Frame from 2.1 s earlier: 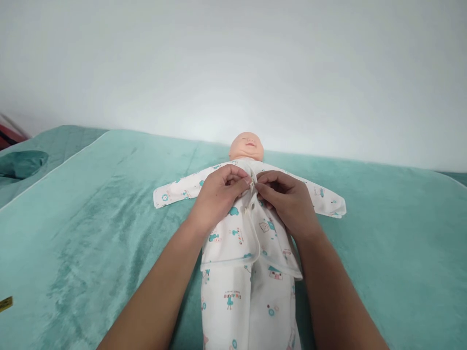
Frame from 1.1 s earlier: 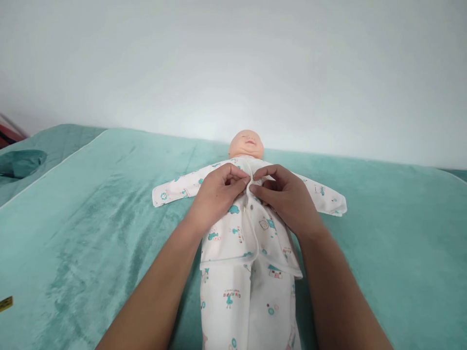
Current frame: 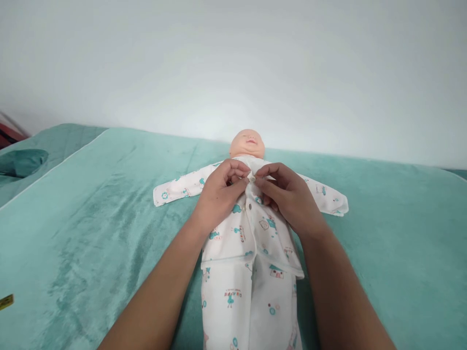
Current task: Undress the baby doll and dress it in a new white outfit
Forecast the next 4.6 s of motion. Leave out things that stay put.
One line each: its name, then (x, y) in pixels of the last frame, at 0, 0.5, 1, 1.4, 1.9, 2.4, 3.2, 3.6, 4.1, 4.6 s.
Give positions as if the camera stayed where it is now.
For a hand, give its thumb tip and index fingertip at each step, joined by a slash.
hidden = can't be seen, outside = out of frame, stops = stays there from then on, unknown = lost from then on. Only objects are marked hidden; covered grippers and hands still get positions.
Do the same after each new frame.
left hand: (249, 182)/(250, 174) (250, 180)/(250, 177) (247, 203)/(248, 208) (245, 215)/(246, 220) (256, 211)/(253, 216) (253, 209)/(251, 212) (256, 206)/(255, 210) (257, 206)/(253, 208) (259, 206)/(249, 206) (252, 211)/(249, 203)
right hand: (257, 181)/(258, 179) (256, 181)/(257, 179) (246, 201)/(265, 212) (262, 209)/(276, 219) (272, 204)/(267, 213) (261, 215)/(266, 220) (258, 207)/(263, 224) (262, 204)/(268, 225) (253, 218)/(259, 211) (250, 215)/(257, 217)

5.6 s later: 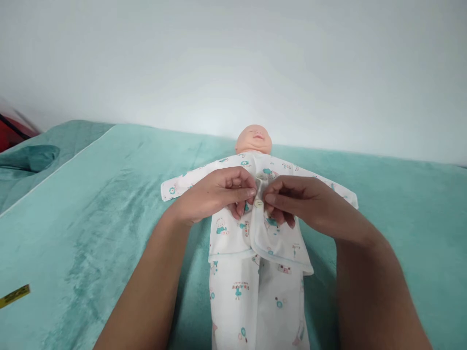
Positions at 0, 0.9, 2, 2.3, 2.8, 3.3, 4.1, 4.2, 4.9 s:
white printed baby shirt: (258, 210) (250, 221) (255, 204) (255, 199) (256, 198) (256, 205) (260, 222) stops
white printed baby pants: (258, 306) (258, 306) (258, 306) (258, 306) (258, 306) (258, 306) (253, 294) (251, 293) (248, 295)
left hand: (258, 194)/(256, 195) (208, 268)/(220, 254) (179, 214)/(174, 193) (180, 191)/(175, 174) (163, 186)/(159, 163) (176, 205)/(178, 179) outside outside outside
right hand: (269, 196)/(269, 208) (295, 273)/(292, 243) (351, 220)/(362, 214) (344, 206)/(350, 201) (361, 198)/(363, 192) (321, 225)/(322, 199) outside outside outside

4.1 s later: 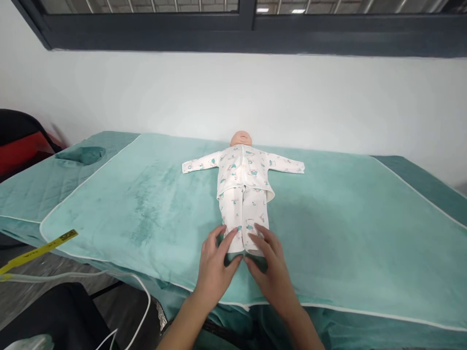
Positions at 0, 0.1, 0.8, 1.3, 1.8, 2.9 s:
left hand: (235, 254)/(236, 229) (235, 250)/(237, 229) (226, 247)/(229, 234) (220, 255)/(227, 243) (249, 247)/(258, 238) (234, 253)/(240, 242)
right hand: (252, 257)/(251, 238) (250, 254)/(245, 235) (242, 249)/(236, 250) (254, 258)/(249, 242) (265, 259)/(262, 263) (283, 260)/(283, 273)

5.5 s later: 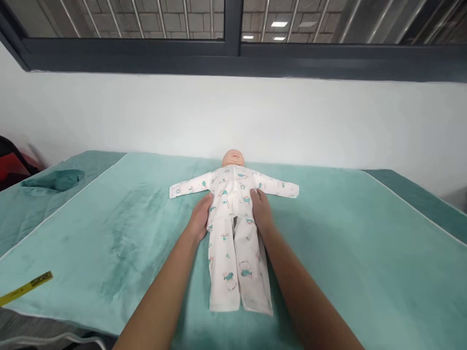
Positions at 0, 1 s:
white printed baby shirt: (233, 193) (239, 185)

